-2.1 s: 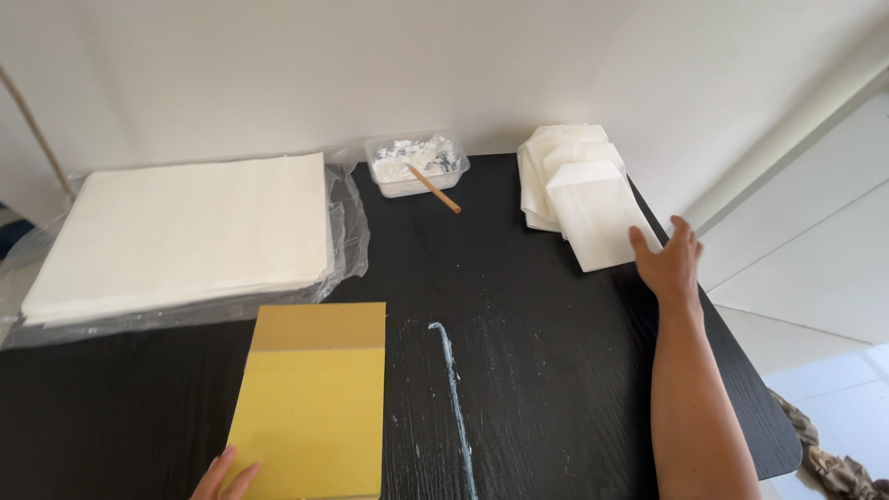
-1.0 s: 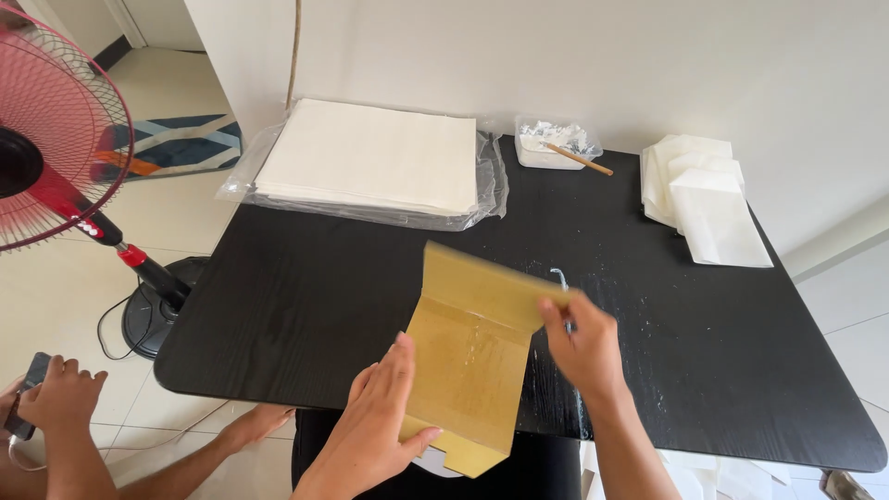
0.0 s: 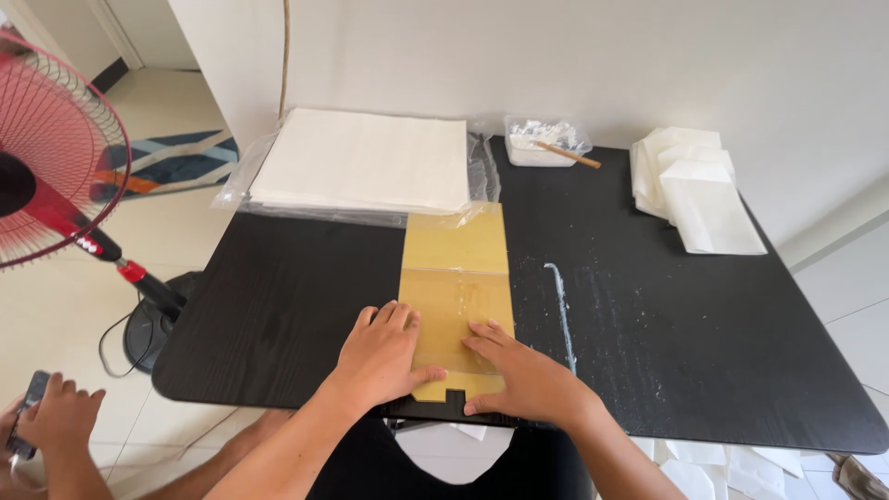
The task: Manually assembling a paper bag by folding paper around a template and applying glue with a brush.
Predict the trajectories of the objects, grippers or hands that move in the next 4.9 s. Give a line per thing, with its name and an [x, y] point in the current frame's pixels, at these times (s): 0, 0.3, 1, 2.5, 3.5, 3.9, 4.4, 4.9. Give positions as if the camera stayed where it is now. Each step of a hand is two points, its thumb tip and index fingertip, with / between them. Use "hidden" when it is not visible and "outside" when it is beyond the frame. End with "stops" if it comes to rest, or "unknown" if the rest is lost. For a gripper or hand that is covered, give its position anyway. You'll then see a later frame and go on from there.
yellow cardboard template: [456, 303] [455, 294] [457, 270] [456, 276] [476, 202] [454, 269] [460, 283] [471, 306]
white paper sheet: [365, 160] [365, 160] [365, 160] [364, 156] [375, 272] [284, 361] [324, 370] [395, 355]
left hand: [446, 373]/[413, 316] [444, 339]/[419, 275] [441, 240]/[415, 254] [435, 252]/[410, 267] [387, 332]/[399, 324] [309, 453]/[284, 442] [359, 433]/[320, 356] [405, 369]/[386, 322]
right hand: [464, 412]/[466, 339] [488, 374]/[473, 324] [471, 215]/[467, 186] [470, 201]/[469, 189] [510, 348]/[508, 336] [501, 346]/[496, 339] [510, 343]/[506, 344] [518, 380]/[518, 383]

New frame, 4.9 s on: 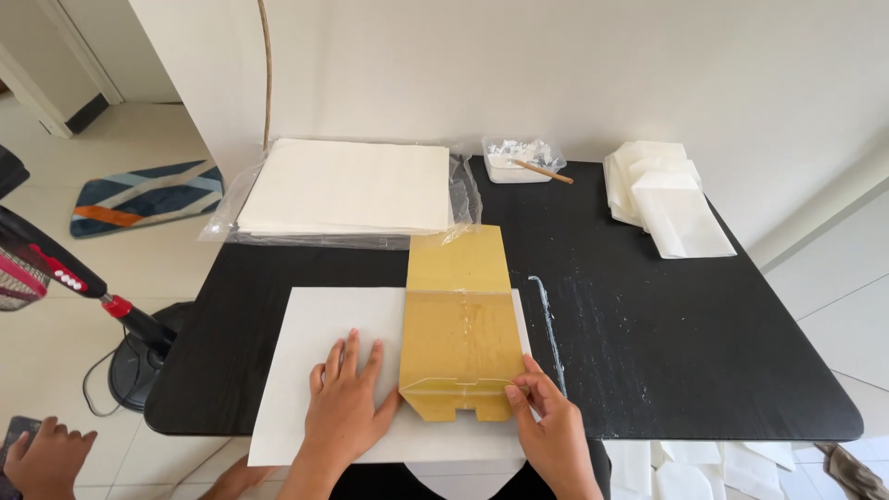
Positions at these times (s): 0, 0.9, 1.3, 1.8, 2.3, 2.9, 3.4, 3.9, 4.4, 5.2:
yellow cardboard template: [460, 322] [457, 310] [451, 310] [453, 308] [457, 305] [438, 298] [436, 299] stops
white paper sheet: [389, 375] [399, 361] [393, 357] [397, 357] [403, 358] [403, 367] stops
left hand: [400, 388]/[379, 343] [389, 374]/[376, 337] [389, 373]/[377, 334] [391, 371]/[377, 334] [391, 368]/[379, 332] [370, 369]/[363, 333] [370, 370]/[363, 331] [376, 376]/[364, 332] [374, 375]/[368, 332] [371, 374]/[379, 337]
right hand: [510, 391]/[510, 394] [511, 371]/[512, 379] [499, 377]/[501, 380] [505, 373]/[505, 375] [513, 366]/[513, 367] [486, 361]/[487, 364] [483, 364]/[477, 332] [473, 365]/[470, 365] [478, 366]/[472, 366] [468, 370]/[469, 378]

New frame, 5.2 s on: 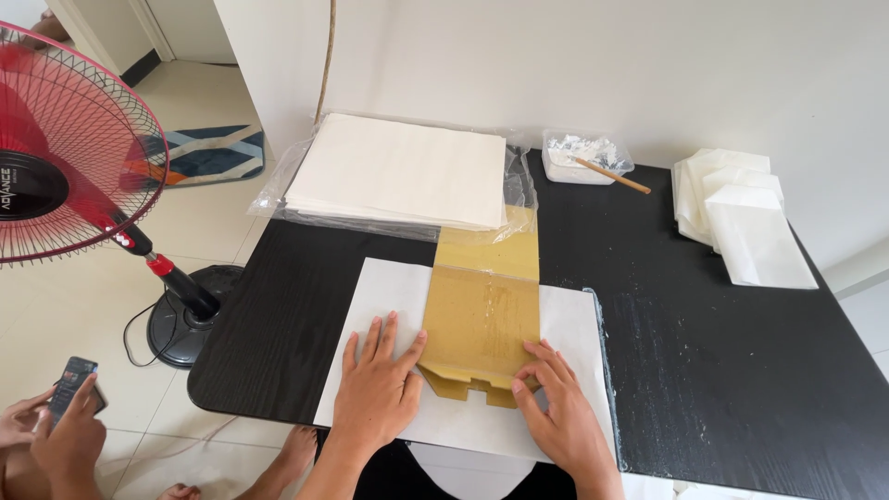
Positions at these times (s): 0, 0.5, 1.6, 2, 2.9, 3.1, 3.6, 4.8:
yellow cardboard template: [483, 306] [485, 306] [484, 302] [484, 305] [507, 298] stops
white paper sheet: [451, 364] [451, 364] [445, 368] [444, 369] [484, 366] stops
left hand: [413, 371]/[423, 333] [413, 371]/[425, 336] [445, 377]/[423, 332] [446, 384]/[422, 333] [465, 345]/[445, 297] [471, 333]/[453, 286] [484, 340]/[463, 282] [450, 480]/[453, 341]
right hand: [518, 383]/[516, 390] [512, 393]/[511, 388] [521, 387]/[508, 373] [518, 389]/[507, 377] [510, 394]/[506, 381] [509, 394]/[509, 378] [513, 376]/[511, 363] [483, 397]/[492, 357]

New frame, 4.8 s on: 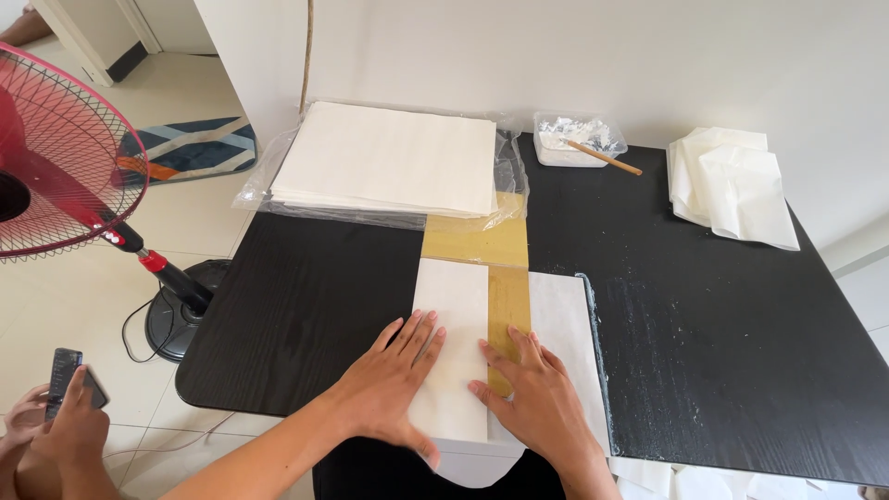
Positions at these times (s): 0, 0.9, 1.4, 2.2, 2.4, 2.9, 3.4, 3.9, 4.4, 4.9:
yellow cardboard template: [497, 286] [497, 280] [476, 236] stops
left hand: [442, 467]/[444, 329] [476, 320]/[460, 298] [475, 318]/[465, 298] [482, 305]/[481, 285] [493, 304]/[499, 279] [487, 328]/[489, 274] [488, 330]/[487, 273] [489, 332]/[486, 274] [488, 333]/[486, 275] [480, 297]/[487, 276]
right hand: [474, 384]/[483, 345] [508, 306]/[536, 265] [547, 292]/[571, 271] [479, 305]/[485, 326] [497, 298]/[486, 321] [526, 378]/[526, 344] [523, 413]/[528, 355] [520, 298]/[519, 272] [528, 475]/[535, 371] [411, 415]/[409, 349]

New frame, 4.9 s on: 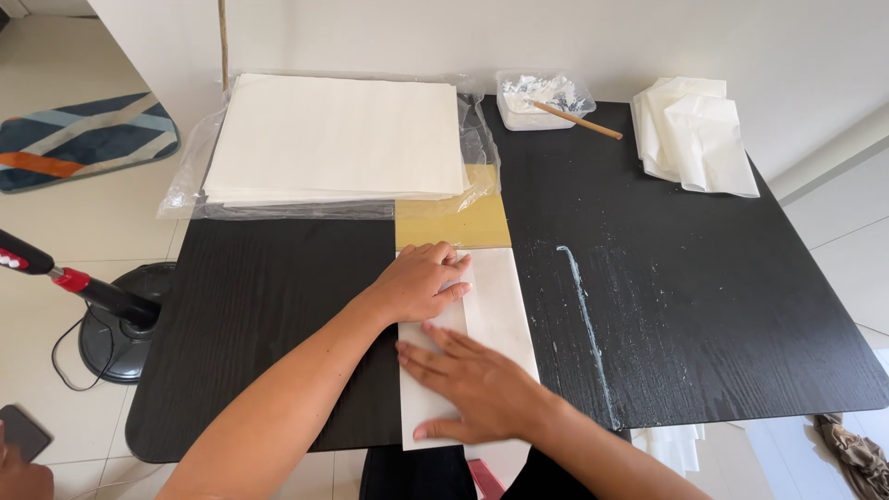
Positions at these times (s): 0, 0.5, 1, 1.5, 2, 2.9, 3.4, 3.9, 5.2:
white paper sheet: [465, 344] [461, 347] [484, 353] [496, 354] [501, 343] [493, 305] [495, 305] [495, 317] [498, 328]
wooden glue brush: [575, 119] [575, 119] [575, 119] [575, 119] [575, 119] [582, 119] [634, 83] [782, 50] [622, 153]
left hand: [465, 287]/[469, 261] [465, 285]/[468, 254] [469, 294]/[468, 254] [568, 353]/[580, 304] [567, 349]/[568, 307] [566, 339]/[569, 299] [566, 339]/[572, 298] [568, 336]/[569, 293] [563, 326]/[566, 286]
right hand: [415, 435]/[399, 359] [462, 461]/[464, 405] [575, 409]/[594, 376] [585, 393]/[579, 387] [640, 277]/[642, 272] [584, 130]/[584, 104] [645, 84]/[642, 80] [809, 40]/[799, 51] [600, 163]/[613, 167]

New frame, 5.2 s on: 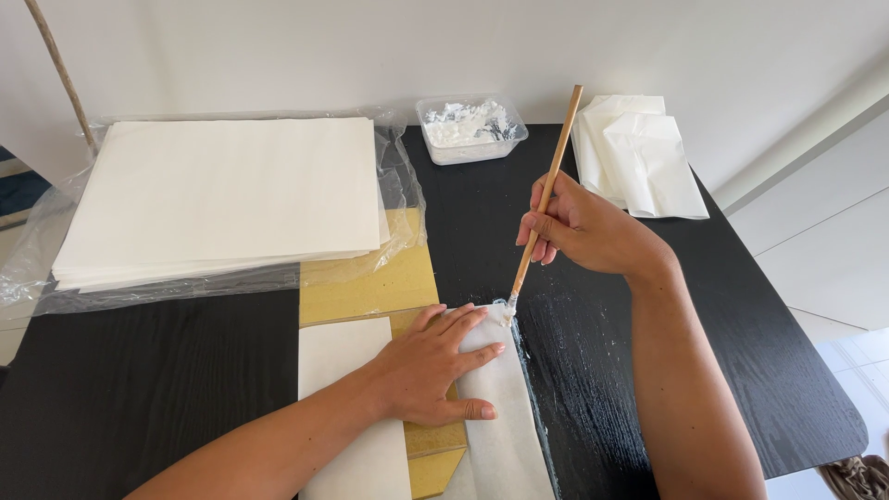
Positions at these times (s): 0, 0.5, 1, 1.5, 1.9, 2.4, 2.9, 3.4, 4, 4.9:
wooden glue brush: [546, 201] [557, 189] [553, 194] [555, 192] [549, 191] [622, 179] [638, 382] [635, 385] [655, 430] outside
left hand: [496, 412]/[503, 350] [496, 412]/[503, 350] [496, 409]/[505, 349] [496, 407]/[504, 349] [497, 408]/[504, 349] [494, 408]/[502, 348] [496, 392]/[489, 327] [495, 387]/[491, 327] [497, 383]/[485, 321] [495, 380]/[486, 319]
right hand: [523, 215]/[538, 218] [540, 199]/[548, 202] [531, 207]/[541, 210] [525, 206]/[547, 202] [516, 206]/[541, 203] [575, 195]/[601, 198] [575, 349]/[590, 348] [572, 351]/[582, 355] [586, 390]/[591, 365] [624, 499]/[626, 497]

